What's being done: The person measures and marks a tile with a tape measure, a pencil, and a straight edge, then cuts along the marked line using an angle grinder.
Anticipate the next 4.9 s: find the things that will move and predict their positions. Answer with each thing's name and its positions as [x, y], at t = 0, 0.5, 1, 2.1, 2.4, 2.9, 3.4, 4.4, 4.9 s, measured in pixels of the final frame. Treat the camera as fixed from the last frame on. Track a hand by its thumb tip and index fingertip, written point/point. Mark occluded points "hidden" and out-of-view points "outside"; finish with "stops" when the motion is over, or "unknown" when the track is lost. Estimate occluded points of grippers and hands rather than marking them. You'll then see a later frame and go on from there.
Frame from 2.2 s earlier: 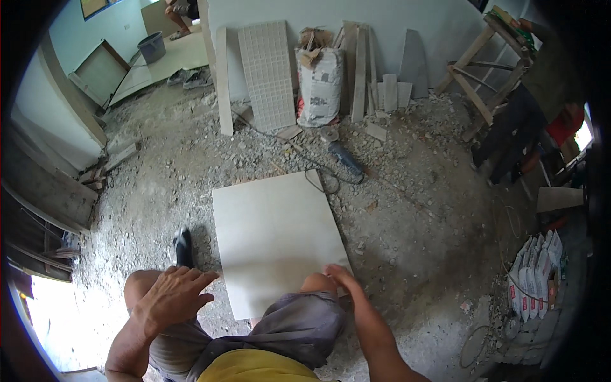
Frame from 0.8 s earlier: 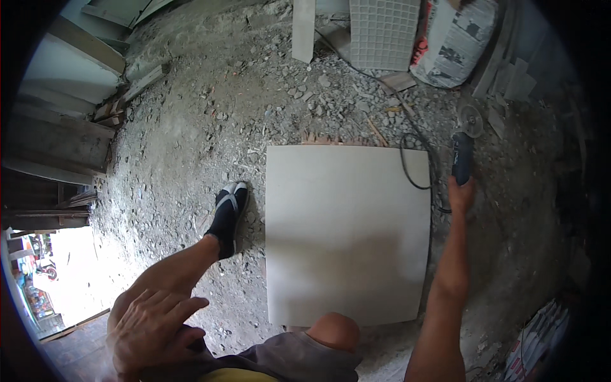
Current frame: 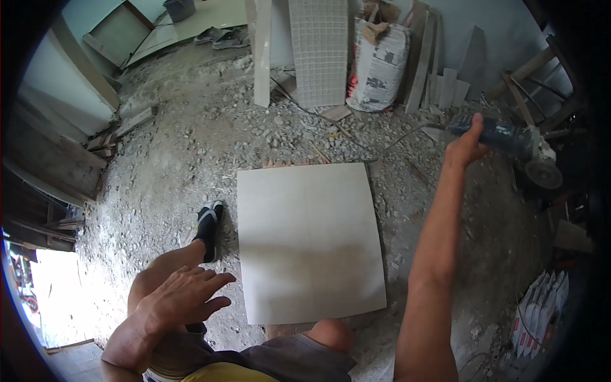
blue corded angle grinder: [506, 140] [537, 137] [481, 284] [544, 262] [541, 227] [523, 193] [472, 232] [472, 219] [500, 252]
large square cream tile: [309, 243] [309, 243] [309, 243] [312, 238] [311, 238] [310, 239] [304, 243] [301, 254] [335, 266]
left hand: [228, 301]/[230, 279] [216, 288]/[217, 266] [390, 346]/[396, 294] [254, 284]/[241, 280] [259, 275]/[243, 274] [263, 285]/[251, 284] [243, 255]/[239, 258] [252, 259]/[250, 259] [403, 218]/[396, 197]
right hand: [481, 114]/[492, 120] [509, 140]/[515, 138] [461, 293]/[454, 274] [524, 273]/[517, 268] [522, 249]/[514, 238] [512, 220]/[499, 203] [463, 247]/[454, 233] [475, 236]/[463, 221] [489, 263]/[478, 240]

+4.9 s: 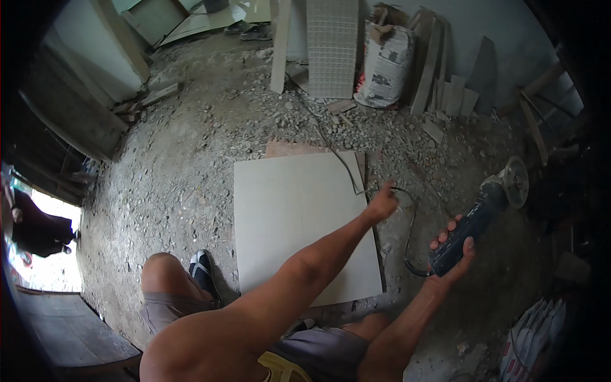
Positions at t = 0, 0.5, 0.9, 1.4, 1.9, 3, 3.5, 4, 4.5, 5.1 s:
blue corded angle grinder: [477, 222] [476, 228] [463, 215] [469, 224] [466, 219] [443, 196] [447, 201] [420, 181] [409, 167] [406, 167]
large square cream tile: [304, 229] [304, 229] [283, 221] [292, 226] [283, 211] stops
left hand: [378, 193]/[373, 173] [349, 289]/[356, 276] [342, 301]/[361, 291] [337, 308]/[357, 296] [350, 280]/[357, 278] [334, 187]/[324, 178] [390, 208]/[388, 188] [322, 232]/[322, 227] [381, 220]/[380, 184] [391, 231]/[379, 180]
right hand: [462, 229]/[450, 206] [458, 233]/[453, 219] [453, 230]/[449, 213] [453, 240]/[448, 225] [454, 238]/[448, 222] [440, 213]/[428, 199] [431, 209]/[425, 197] [407, 186]/[414, 181] [400, 173]/[405, 169] [416, 173]/[403, 166]

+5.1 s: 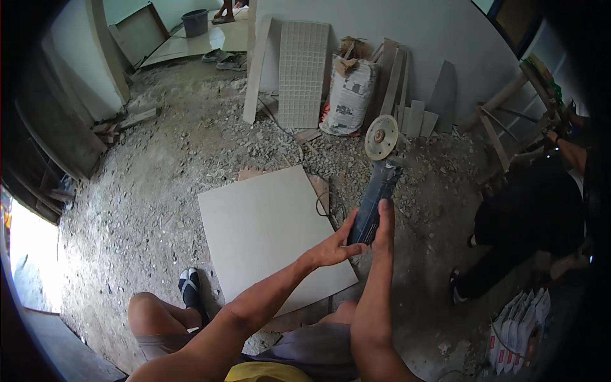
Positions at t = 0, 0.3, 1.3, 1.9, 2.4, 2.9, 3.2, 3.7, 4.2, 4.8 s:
blue corded angle grinder: [376, 197] [362, 209] [330, 188] [317, 192] [317, 195] [327, 196] [328, 195] [330, 196] [323, 196] [321, 196]
left hand: [365, 248]/[354, 208] [359, 257]/[345, 219] [238, 267]/[237, 240] [244, 296]/[248, 267] [248, 299]/[255, 268] [253, 295]/[261, 257] [255, 295]/[263, 259] [275, 300]/[292, 268] [316, 331]/[356, 323] [326, 348]/[335, 341]
right hand: [383, 201]/[374, 196] [378, 192]/[359, 198] [345, 169]/[330, 176] [332, 169]/[318, 177] [335, 171]/[319, 176] [343, 176]/[330, 180] [347, 175]/[330, 182] [344, 176]/[327, 182] [339, 177]/[327, 182] [337, 175]/[321, 183]

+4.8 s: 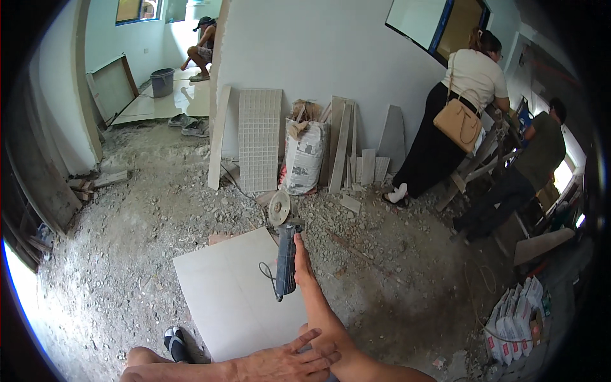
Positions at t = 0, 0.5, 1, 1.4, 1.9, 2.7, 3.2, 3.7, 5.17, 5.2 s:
blue corded angle grinder: [285, 253] [285, 255] [290, 259] [286, 260] [283, 261] [280, 261] [289, 263] [287, 264] [291, 256] [300, 259]
left hand: [309, 376]/[316, 370] [307, 357]/[311, 340] [254, 317]/[242, 293] [257, 326]/[258, 287] [251, 335]/[244, 304] [294, 294]/[280, 282] [306, 293]/[291, 283] [304, 293]/[289, 284] [316, 321]/[319, 305] [309, 323]/[313, 307]
right hand: [297, 233]/[284, 241] [296, 236]/[286, 243] [300, 239]/[290, 247] [294, 240]/[288, 243] [292, 240]/[284, 249] [284, 243]/[277, 250] [294, 243]/[289, 253] [295, 240]/[285, 255] [281, 274]/[284, 274] [280, 275]/[283, 274]

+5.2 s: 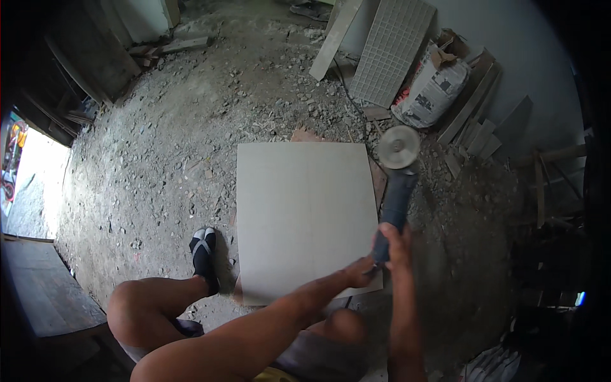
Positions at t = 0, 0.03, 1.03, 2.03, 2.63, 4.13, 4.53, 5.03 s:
blue corded angle grinder: [395, 202] [402, 211] [339, 178] stops
left hand: [375, 283]/[386, 266] [366, 281]/[379, 265] [290, 247]/[296, 218] [292, 247]/[297, 217] [293, 250]/[297, 216] stops
right hand: [385, 225]/[384, 223] [381, 224]/[382, 222] [331, 192]/[341, 190] stops

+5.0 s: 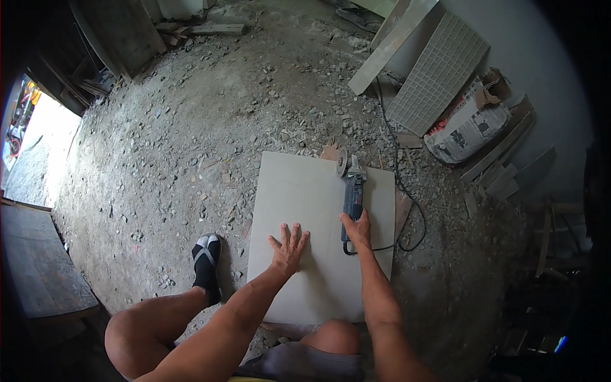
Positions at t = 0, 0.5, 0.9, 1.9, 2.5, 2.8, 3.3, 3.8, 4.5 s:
blue corded angle grinder: [353, 197] [352, 198] [352, 200] [352, 206] [351, 210] [352, 211] [351, 214] stops
right hand: [344, 215]/[353, 213] [343, 218]/[353, 215] [343, 220]/[354, 217] [342, 227]/[352, 224] [341, 232]/[352, 229] [341, 234]/[352, 230] [340, 237]/[352, 233] [339, 238]/[351, 235] [338, 242]/[351, 238]

